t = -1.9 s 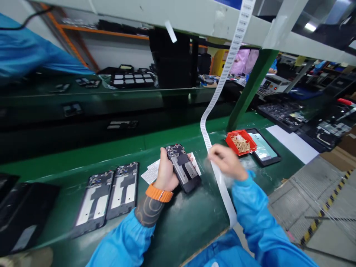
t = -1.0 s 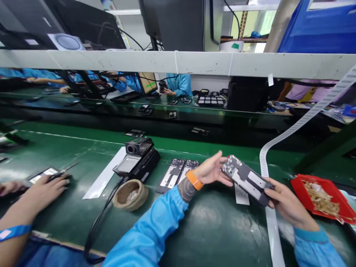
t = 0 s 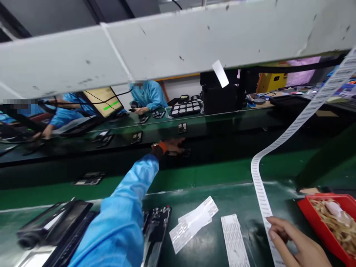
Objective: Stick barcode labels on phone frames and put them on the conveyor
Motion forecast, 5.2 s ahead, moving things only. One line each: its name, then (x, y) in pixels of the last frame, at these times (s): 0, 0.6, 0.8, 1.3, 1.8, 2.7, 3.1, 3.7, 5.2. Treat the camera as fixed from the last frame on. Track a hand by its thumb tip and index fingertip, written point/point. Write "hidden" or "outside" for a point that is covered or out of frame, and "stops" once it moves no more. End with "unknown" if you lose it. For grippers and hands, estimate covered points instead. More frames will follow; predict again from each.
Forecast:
black phone frame: (179, 153) (228, 192) (244, 235) (234, 254) outside outside outside (263, 266) (260, 258)
left hand: (184, 140)/(183, 139) (230, 208)/(219, 181) outside/(244, 216) (236, 224)/(237, 226) (216, 211)/(250, 241) unknown
right hand: (270, 236)/(267, 222) (247, 233)/(244, 205) (244, 230)/(242, 207) (244, 241)/(244, 234) (244, 254)/(241, 256) outside outside outside outside

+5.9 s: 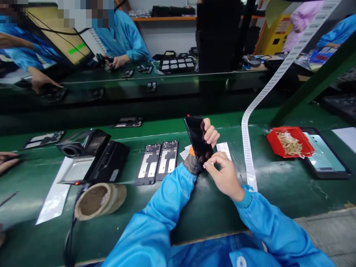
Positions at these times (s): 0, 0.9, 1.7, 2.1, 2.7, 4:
black phone frame: (199, 140) (219, 140) (221, 154) (223, 157) (226, 161) (234, 164)
long white barcode label strip: (245, 119) (245, 119) (245, 119) (245, 119) (245, 119) (239, 115)
right hand: (205, 162)/(208, 169) (222, 148)/(223, 141) (228, 143)/(232, 158) (233, 140)/(235, 153) (255, 135)/(252, 135) (254, 167)/(247, 161)

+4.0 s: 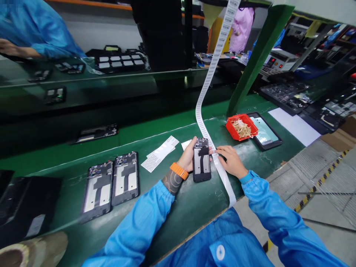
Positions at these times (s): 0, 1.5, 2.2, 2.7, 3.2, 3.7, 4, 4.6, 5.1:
black phone frame: (201, 159) (178, 166) (177, 165) (177, 165) (175, 166) (178, 174) (177, 174) (183, 172) (187, 177)
white sticker sheet: (186, 145) (188, 156) (184, 154) stops
left hand: (197, 137)/(210, 144) (163, 144)/(185, 145) (158, 146)/(176, 143) (158, 145)/(176, 143) (154, 145)/(177, 145) (159, 146)/(186, 144) (155, 146)/(178, 137) (170, 148)/(183, 143) (174, 147)/(181, 144)
right hand: (220, 156)/(214, 153) (190, 146)/(189, 146) (186, 158)/(182, 158) (184, 159)/(183, 160) (189, 152)/(193, 155) (191, 148)/(191, 148) (187, 143)/(187, 147) (180, 162)/(186, 165) (175, 171)/(184, 172)

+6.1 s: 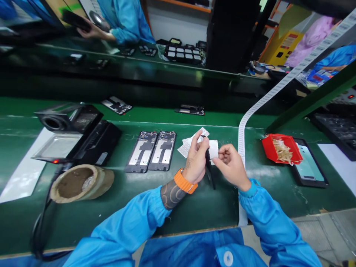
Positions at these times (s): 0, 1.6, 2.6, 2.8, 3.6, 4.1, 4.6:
black phone frame: (209, 163) (172, 76) stops
black phone frame: (191, 110) (191, 110) (226, 156) (222, 151) (218, 155) (226, 157) (229, 162)
right hand: (212, 160)/(218, 158) (246, 146)/(243, 147) (231, 141)/(226, 146) (227, 146)/(229, 142) (225, 156)/(226, 160) (220, 153)/(216, 150) (227, 159)/(227, 163)

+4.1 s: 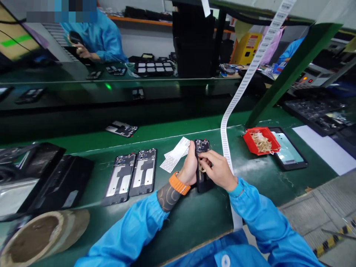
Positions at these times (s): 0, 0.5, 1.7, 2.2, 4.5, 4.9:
black phone frame: (204, 165) (207, 169) (215, 173) (215, 173) (154, 148) (165, 151)
long white barcode label strip: (224, 123) (224, 123) (224, 123) (230, 129) stops
left hand: (193, 141)/(211, 149) (195, 141)/(211, 148) (214, 148)/(229, 164) (212, 148)/(230, 163) (136, 130)/(154, 138) (146, 127)/(171, 129)
right hand: (201, 161)/(196, 159) (207, 165)/(208, 170) (250, 165)/(248, 160) (230, 174)/(226, 175) (205, 153)/(207, 153) (201, 151)/(201, 151)

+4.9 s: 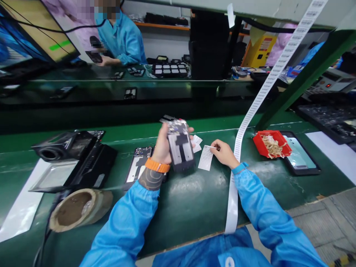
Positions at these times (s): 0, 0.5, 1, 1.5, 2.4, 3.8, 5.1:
black phone frame: (180, 145) (198, 162) (198, 163) (191, 161) (199, 162) (198, 164) hidden
white sticker sheet: (206, 157) (215, 163) (215, 165) (208, 161) stops
left hand: (166, 122)/(187, 126) (198, 144)/(211, 149) (193, 140)/(212, 151) (201, 142)/(205, 151) (195, 137)/(212, 147) (202, 140)/(200, 139) unknown
right hand: (211, 149)/(211, 149) (216, 149)/(214, 148) (216, 149)/(214, 152) (218, 149)/(217, 152) (215, 150)/(218, 155) (207, 160)/(212, 158) (257, 145)/(257, 145)

